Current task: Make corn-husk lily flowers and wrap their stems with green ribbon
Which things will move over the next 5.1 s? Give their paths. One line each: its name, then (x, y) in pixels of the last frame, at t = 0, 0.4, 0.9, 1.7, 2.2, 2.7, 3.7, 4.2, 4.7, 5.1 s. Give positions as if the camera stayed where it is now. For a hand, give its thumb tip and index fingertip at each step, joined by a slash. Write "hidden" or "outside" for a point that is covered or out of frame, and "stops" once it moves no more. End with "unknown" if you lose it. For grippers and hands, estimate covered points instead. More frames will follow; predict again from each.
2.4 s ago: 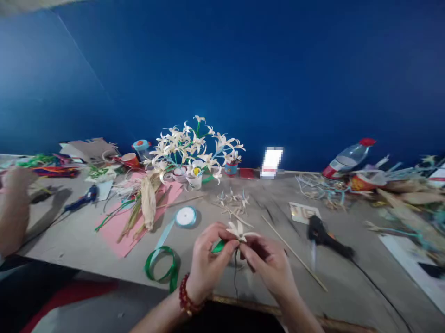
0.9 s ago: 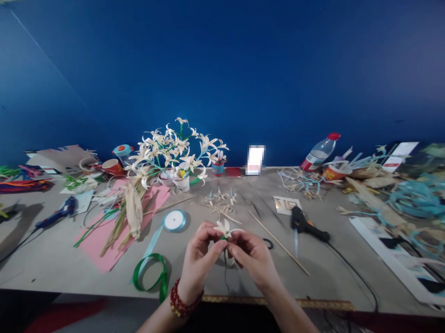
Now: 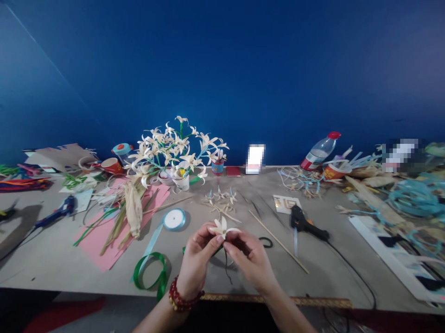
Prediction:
green satin ribbon: (222, 241) (223, 241) (220, 244) (184, 255) (184, 251) (219, 246) (217, 252) (217, 257) (219, 253) (220, 253)

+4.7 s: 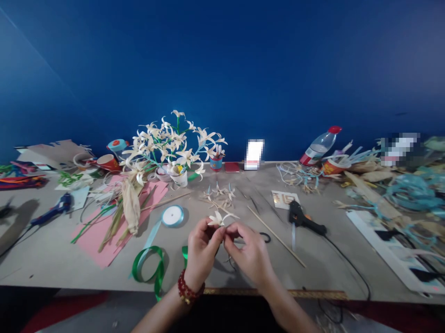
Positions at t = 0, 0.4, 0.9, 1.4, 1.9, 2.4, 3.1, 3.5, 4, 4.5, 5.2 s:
left hand: (224, 227)/(222, 229) (222, 228)/(222, 231) (220, 227)/(221, 229) (220, 227)/(221, 231) (220, 228)/(220, 231) (220, 228)/(220, 232) (221, 228)/(218, 232) (218, 226)/(219, 232) (220, 225)/(219, 231) (215, 224)/(215, 228) (213, 224)/(215, 228)
right hand: (227, 234)/(227, 240) (229, 233)/(227, 236) (226, 235)/(224, 237) (227, 233)/(225, 236) (225, 233)/(225, 236) (226, 232)/(225, 237) (226, 233)/(227, 236) (225, 233)/(223, 235) (223, 232)/(221, 237) (219, 238)/(219, 233) (219, 235)/(220, 238)

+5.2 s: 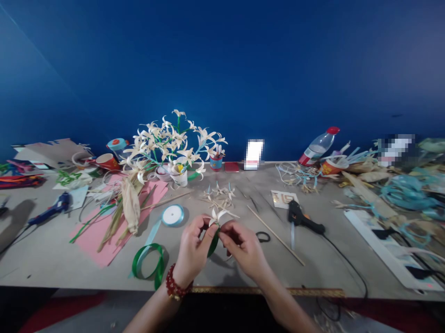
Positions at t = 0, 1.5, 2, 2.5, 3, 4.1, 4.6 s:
corn-husk lily flower with wire stem: (217, 217) (212, 223) (210, 224) stops
green satin ribbon: (213, 245) (215, 250) (212, 251) (211, 250) (211, 247) (216, 252) (216, 257)
left hand: (214, 223)/(216, 227) (216, 227)/(217, 230) (214, 227)/(215, 234) (214, 226)/(213, 232) (211, 225)/(211, 230) (212, 229)/(210, 233) (214, 229)/(214, 233)

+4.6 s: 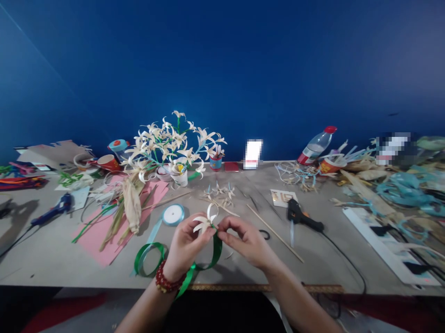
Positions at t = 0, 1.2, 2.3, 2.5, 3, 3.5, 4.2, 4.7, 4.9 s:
corn-husk lily flower with wire stem: (207, 223) (203, 218) (206, 222) (209, 223) (213, 223) (214, 217) (214, 216) (212, 218) (209, 218)
left hand: (214, 226)/(214, 230) (210, 222)/(212, 226) (216, 226)/(216, 231) (219, 231)/(219, 234) (221, 234)/(223, 237) (221, 229)/(218, 228) (219, 226)/(219, 227) (216, 228)/(214, 229) (214, 226)/(214, 227)
right hand: (218, 233)/(221, 236) (222, 232)/(219, 238) (220, 233)/(218, 236) (221, 239)/(222, 242) (224, 245)/(228, 245) (224, 233)/(225, 237) (224, 232)/(225, 238) (220, 239)/(221, 238) (219, 234)/(224, 235)

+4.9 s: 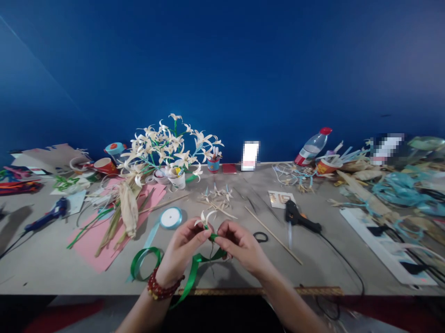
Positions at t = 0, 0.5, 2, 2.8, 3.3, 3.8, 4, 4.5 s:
corn-husk lily flower with wire stem: (206, 221) (210, 221) (215, 220) (221, 217) (227, 216) (227, 216) (227, 216) (226, 212)
green satin ribbon: (216, 255) (218, 254) (218, 245) (218, 247) stops
left hand: (211, 230)/(211, 231) (211, 232)/(208, 232) (216, 228)/(218, 227) (216, 231)/(217, 235) (216, 233)/(217, 239) stops
right hand: (216, 238)/(221, 239) (219, 239)/(227, 240) (217, 227)/(220, 226) (217, 226)/(222, 231) (220, 228)/(223, 227) (222, 225)/(226, 230) (223, 226)/(222, 229) (221, 225)/(223, 226)

